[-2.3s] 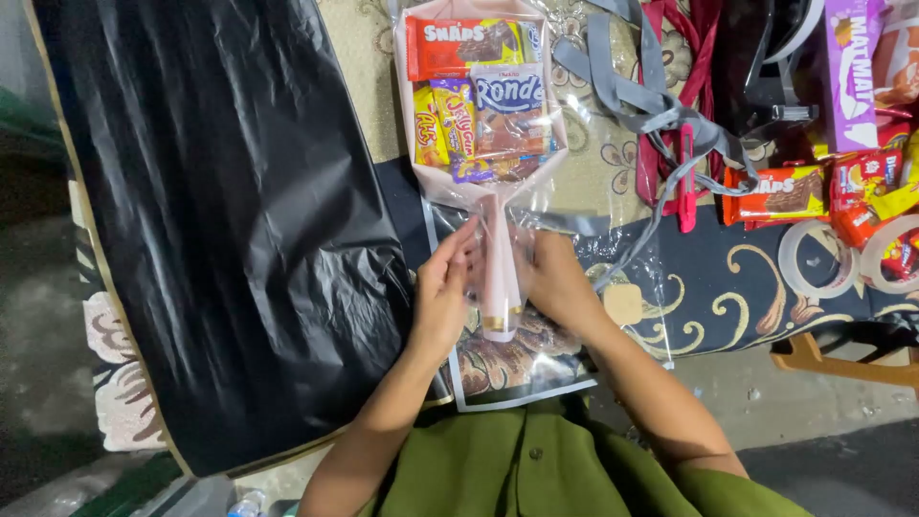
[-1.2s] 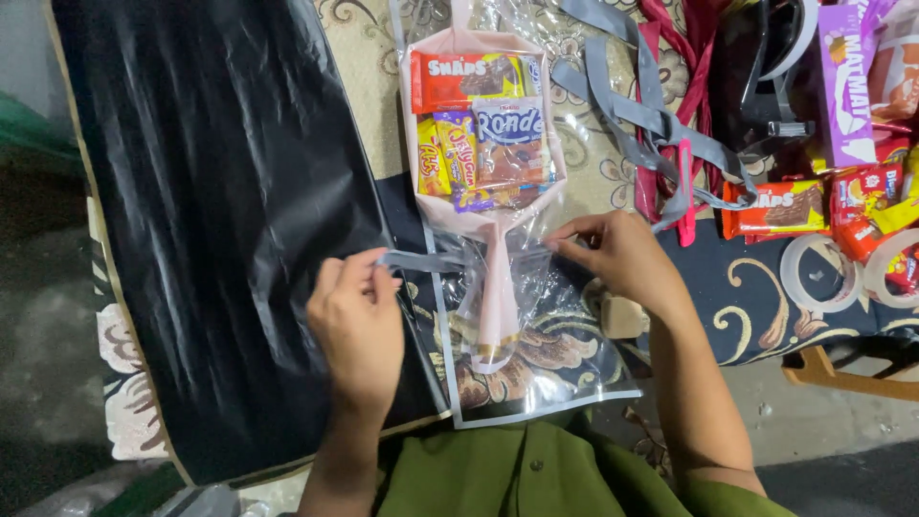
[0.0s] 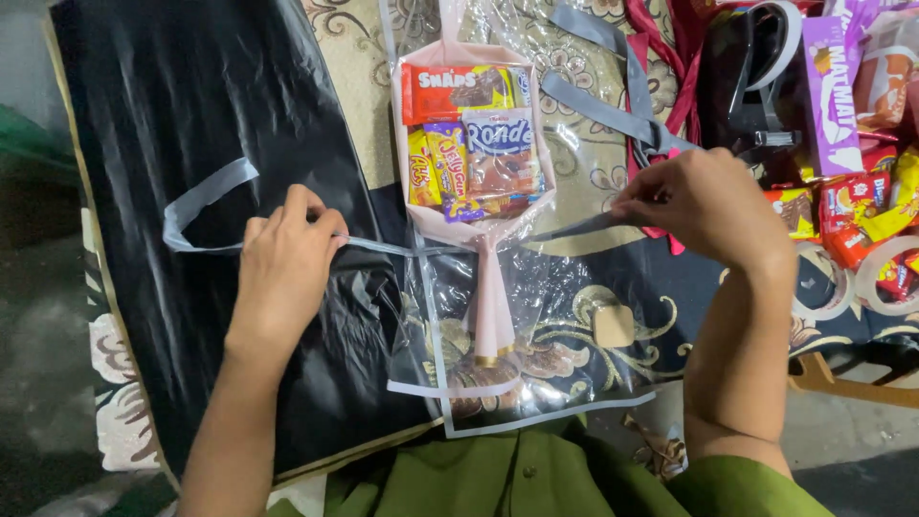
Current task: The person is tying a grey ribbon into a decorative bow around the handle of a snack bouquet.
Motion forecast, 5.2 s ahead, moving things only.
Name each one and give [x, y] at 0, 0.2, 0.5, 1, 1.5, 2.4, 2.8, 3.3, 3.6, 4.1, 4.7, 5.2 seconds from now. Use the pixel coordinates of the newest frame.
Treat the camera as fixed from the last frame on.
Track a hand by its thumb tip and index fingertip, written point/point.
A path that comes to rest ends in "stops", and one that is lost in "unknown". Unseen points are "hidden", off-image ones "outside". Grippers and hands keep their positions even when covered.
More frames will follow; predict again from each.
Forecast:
grey satin ribbon: [448, 250] [462, 245] [532, 235] [547, 188] [510, 100] [579, 86] [482, 157] [489, 174] [472, 178] [465, 176] [485, 207] [494, 211]
left hand: [342, 240]/[335, 236] [365, 230]/[358, 237] [348, 144]/[370, 129] [411, 98]/[417, 41] [467, 119]/[471, 86] [492, 140]/[511, 117] [512, 165]/[522, 141] [456, 147]/[470, 144] [488, 112]/[489, 128] [488, 122]/[497, 154] [375, 206]/[397, 211] [462, 240]/[462, 208]
right hand: [610, 210]/[626, 212] [657, 178]/[659, 175] [620, 154]/[613, 162] [546, 169]/[550, 180] [514, 128]/[523, 69] [601, 17]/[597, 21] [529, 90]/[491, 49] [554, 118]/[564, 126] [505, 220]/[494, 208] [533, 174]/[483, 176] [619, 188]/[620, 193] [551, 213]/[534, 166]

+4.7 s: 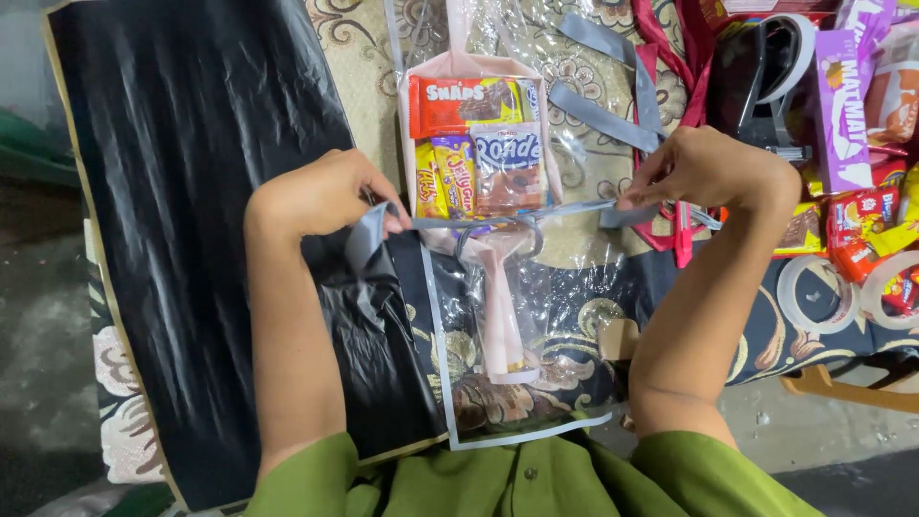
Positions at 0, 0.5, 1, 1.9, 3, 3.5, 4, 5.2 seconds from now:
grey satin ribbon: [495, 221] [506, 228] [503, 243] [503, 244] [503, 244] [503, 244] [502, 245] [512, 224]
left hand: [384, 221]/[407, 225] [473, 258]/[473, 224] [450, 243]/[444, 251] [471, 253]/[483, 248] [480, 235]/[494, 235] [492, 316]/[491, 302] [466, 262]/[459, 259] [499, 227]/[507, 228]
right hand: [631, 203]/[631, 208] [564, 232]/[546, 183] [582, 239]/[585, 242] [501, 349]/[503, 301] [536, 349]/[524, 340] [523, 294]/[523, 322] [528, 252]/[535, 247] [519, 217]/[510, 202]

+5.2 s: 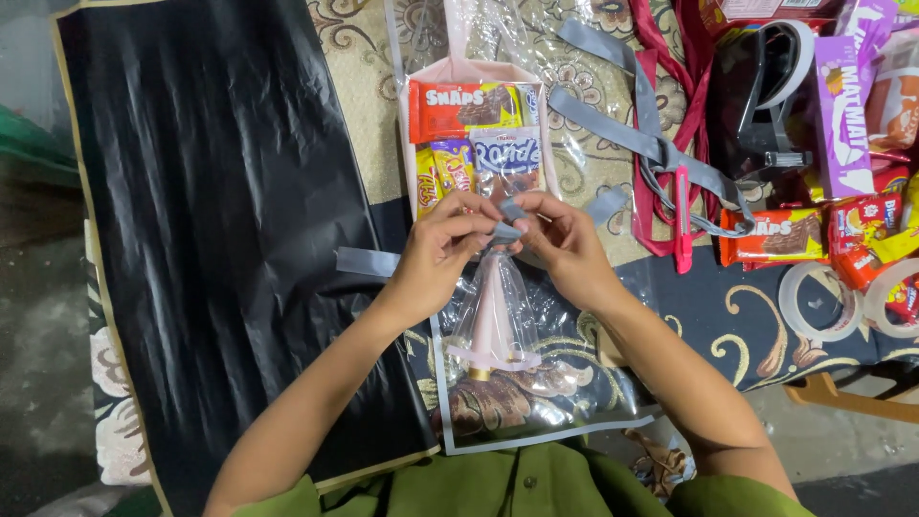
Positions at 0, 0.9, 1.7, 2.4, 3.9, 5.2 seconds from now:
grey satin ribbon: [505, 230] [500, 251] [501, 249] [497, 250] [470, 245] [514, 238]
left hand: [493, 233]/[501, 233] [392, 190]/[444, 190] [454, 259]/[448, 268] [454, 294]/[448, 254] [386, 180]/[386, 171] [472, 233]/[470, 231]
right hand: [513, 223]/[504, 208] [651, 173]/[617, 165] [543, 260]/[540, 259] [555, 259]/[552, 245] [491, 263]/[490, 278] [537, 249]/[545, 240]

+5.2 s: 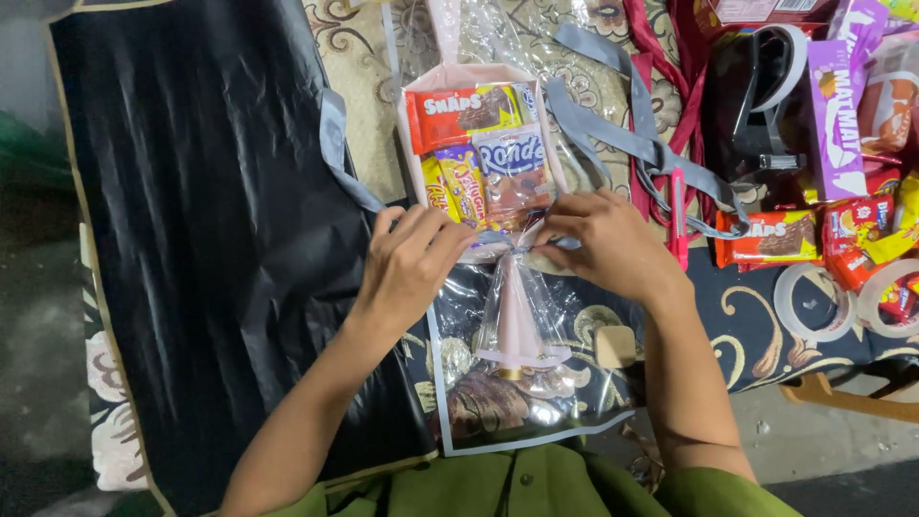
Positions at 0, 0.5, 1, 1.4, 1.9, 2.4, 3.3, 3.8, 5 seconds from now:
grey satin ribbon: [513, 243] [509, 248] [491, 256] [495, 254] [499, 255] [493, 254] [491, 249] [494, 226] [493, 246]
left hand: [471, 237]/[469, 236] [487, 253]/[468, 259] [445, 249]/[436, 270] [456, 256]/[449, 250] [461, 270]/[444, 290] [429, 250]/[429, 271] [446, 212]/[482, 238] [475, 232]/[492, 232] [495, 261]/[461, 223]
right hand: [536, 252]/[543, 244] [556, 252]/[556, 244] [541, 252]/[551, 258] [539, 250]/[539, 231] [550, 261]/[554, 251] [540, 261]/[535, 259] [522, 241]/[526, 254] [501, 229]/[501, 220] [495, 242]/[506, 205]

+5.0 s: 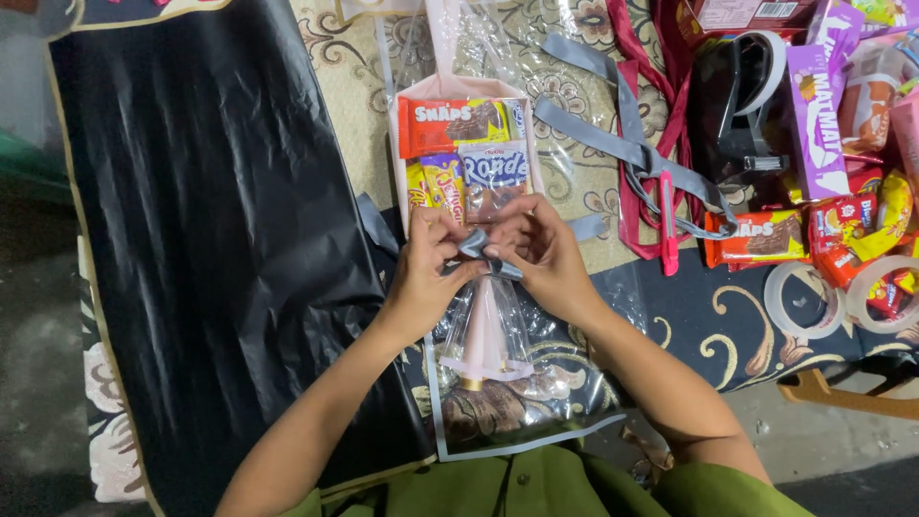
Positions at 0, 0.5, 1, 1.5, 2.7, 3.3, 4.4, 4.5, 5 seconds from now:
grey satin ribbon: [485, 251] [482, 250] [486, 252] [490, 260] [486, 256] [495, 258] [494, 253] [503, 247] [495, 232]
left hand: [488, 266]/[454, 229] [485, 251]/[466, 245] [480, 244]/[474, 261] [482, 257]/[469, 263] [434, 274]/[420, 273] [478, 274]/[479, 253] [481, 279]/[478, 254] [477, 261]/[473, 262] [485, 246]/[471, 250]
right hand: [487, 247]/[497, 210] [484, 238]/[491, 228] [485, 233]/[490, 262] [484, 276]/[488, 256] [556, 245]/[561, 233] [531, 291]/[542, 247] [525, 247]/[532, 237] [527, 224]/[538, 220] [528, 219]/[535, 213]

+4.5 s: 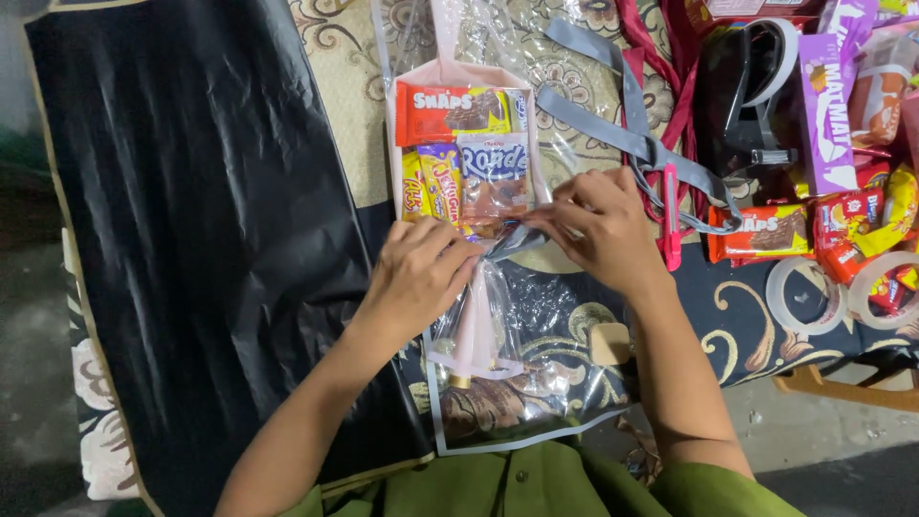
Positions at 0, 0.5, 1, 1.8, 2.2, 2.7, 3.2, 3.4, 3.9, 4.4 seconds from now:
grey satin ribbon: [503, 243] [495, 227] [489, 238] [492, 235] [498, 237] [498, 237] [495, 247] [474, 254] [466, 230] [459, 244]
left hand: [476, 256]/[472, 258] [484, 241]/[470, 245] [473, 240]/[479, 237] [498, 252]/[490, 250] [496, 250]/[494, 257] [505, 251]/[504, 257] [492, 276]/[457, 251] [444, 267]/[447, 255] [407, 202]/[416, 168] [446, 265]/[438, 251]
right hand: [528, 218]/[539, 214] [529, 213]/[536, 208] [535, 233]/[525, 223] [540, 221]/[546, 222] [517, 235]/[507, 210] [535, 237]/[545, 254] [519, 236]/[521, 214] [482, 254]/[483, 237] [478, 244]/[493, 241] [473, 254]/[479, 247]

